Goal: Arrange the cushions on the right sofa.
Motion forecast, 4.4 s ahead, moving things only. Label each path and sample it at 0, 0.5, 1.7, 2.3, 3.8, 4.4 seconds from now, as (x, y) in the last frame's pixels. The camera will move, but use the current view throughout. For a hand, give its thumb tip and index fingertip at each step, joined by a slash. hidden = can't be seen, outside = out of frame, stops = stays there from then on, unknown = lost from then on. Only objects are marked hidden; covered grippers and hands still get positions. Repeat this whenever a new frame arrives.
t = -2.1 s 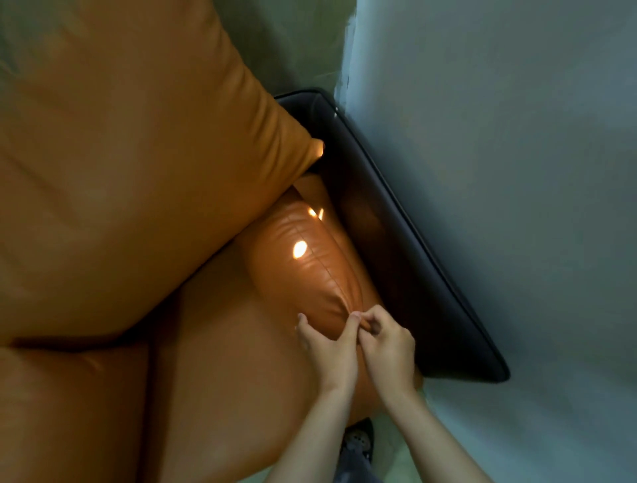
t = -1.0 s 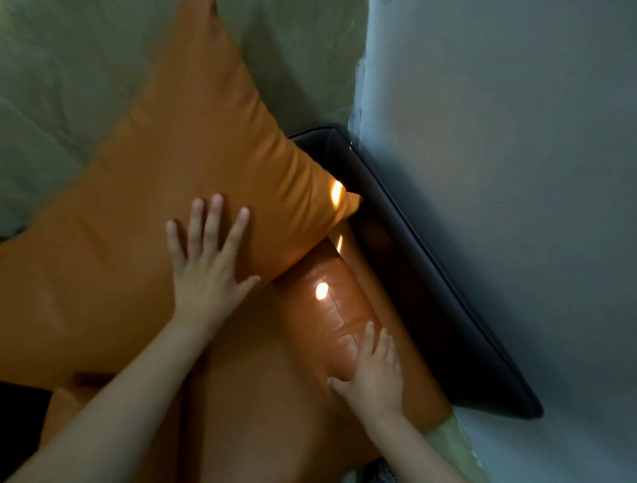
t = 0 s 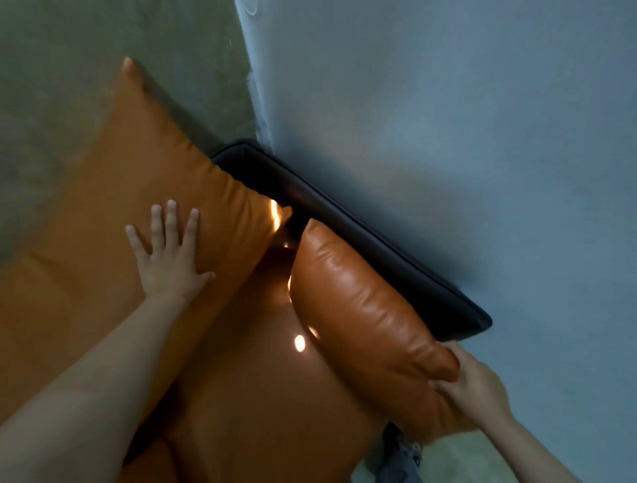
large orange leather cushion: (114, 274) (142, 295) (125, 313) (125, 313) (132, 305) (152, 306)
small glossy orange leather cushion: (370, 329) (365, 316) (405, 255) stops
small orange leather cushion: (151, 466) (151, 466) (151, 466) outside outside hidden
left hand: (216, 275)/(188, 208) (219, 291)/(220, 242) outside outside outside (4, 287)/(2, 306)
right hand: (425, 385)/(432, 349) (414, 363)/(423, 319) outside/(183, 482) outside (59, 248)/(72, 229) (97, 225)/(127, 229)

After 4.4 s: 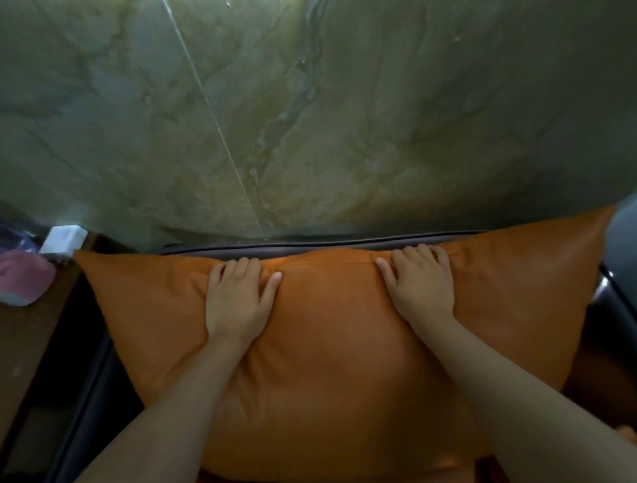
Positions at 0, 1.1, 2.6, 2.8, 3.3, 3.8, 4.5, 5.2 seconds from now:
large orange leather cushion: (343, 344) (350, 330) (349, 309) stops
small glossy orange leather cushion: (625, 436) (625, 436) (625, 436) (625, 436) (625, 436) (625, 436) outside outside
left hand: (276, 270)/(260, 281) (286, 270)/(273, 240) outside outside outside outside outside outside
right hand: (382, 257)/(396, 271) (393, 263)/(401, 242) outside outside outside outside outside outside

